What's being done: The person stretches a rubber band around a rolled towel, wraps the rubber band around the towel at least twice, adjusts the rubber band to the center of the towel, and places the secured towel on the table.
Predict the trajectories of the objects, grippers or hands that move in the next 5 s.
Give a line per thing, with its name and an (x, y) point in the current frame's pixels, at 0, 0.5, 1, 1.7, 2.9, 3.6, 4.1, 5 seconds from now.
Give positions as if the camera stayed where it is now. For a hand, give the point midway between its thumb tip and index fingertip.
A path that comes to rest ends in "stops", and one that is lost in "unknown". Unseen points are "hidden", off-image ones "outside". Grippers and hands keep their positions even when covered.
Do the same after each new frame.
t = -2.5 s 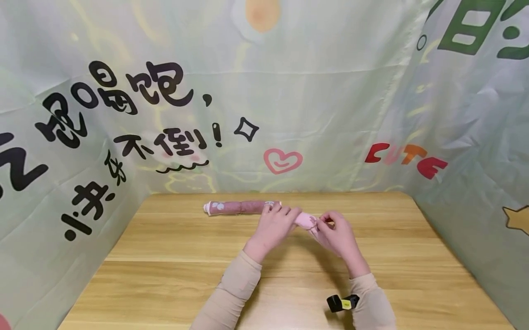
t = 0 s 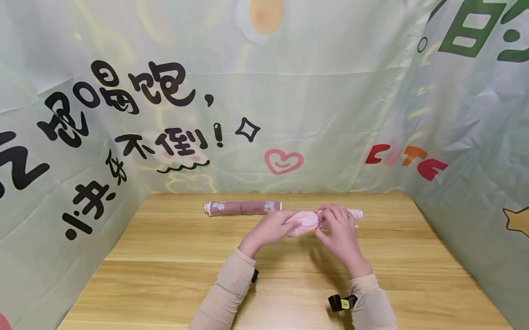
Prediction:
light pink rolled towel: (312, 221) (312, 221) (313, 223) (308, 224) (305, 218) (308, 219) (304, 221) (301, 220)
thin brown rubber band: (317, 220) (318, 221) (315, 223) (312, 225) (307, 218) (312, 219) (306, 221) (303, 220)
left hand: (307, 221) (306, 224) (301, 216) (309, 223) (304, 222) (307, 224) (302, 221) (284, 215)
right hand: (326, 226) (325, 221) (325, 226) (319, 232) (312, 228) (319, 225) (321, 222) (324, 222)

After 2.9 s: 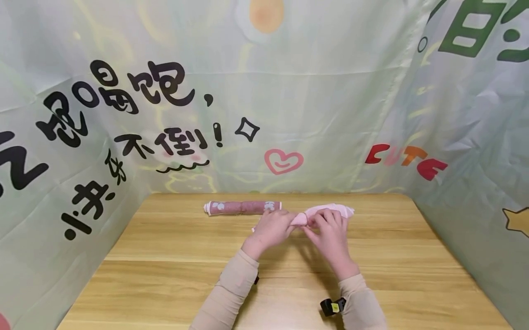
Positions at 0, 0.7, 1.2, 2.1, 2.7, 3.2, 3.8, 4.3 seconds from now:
light pink rolled towel: (304, 218) (308, 219) (304, 221) (301, 220) (271, 217) (250, 216) (239, 221) (239, 222)
thin brown rubber band: (307, 218) (312, 220) (306, 221) (303, 220) (273, 217) (251, 216) (240, 221) (239, 222)
left hand: (304, 222) (307, 224) (302, 221) (283, 215) (251, 212) (230, 214) (224, 219) (225, 221)
right hand: (311, 228) (319, 226) (321, 222) (324, 222) (298, 220) (275, 217) (263, 222) (261, 222)

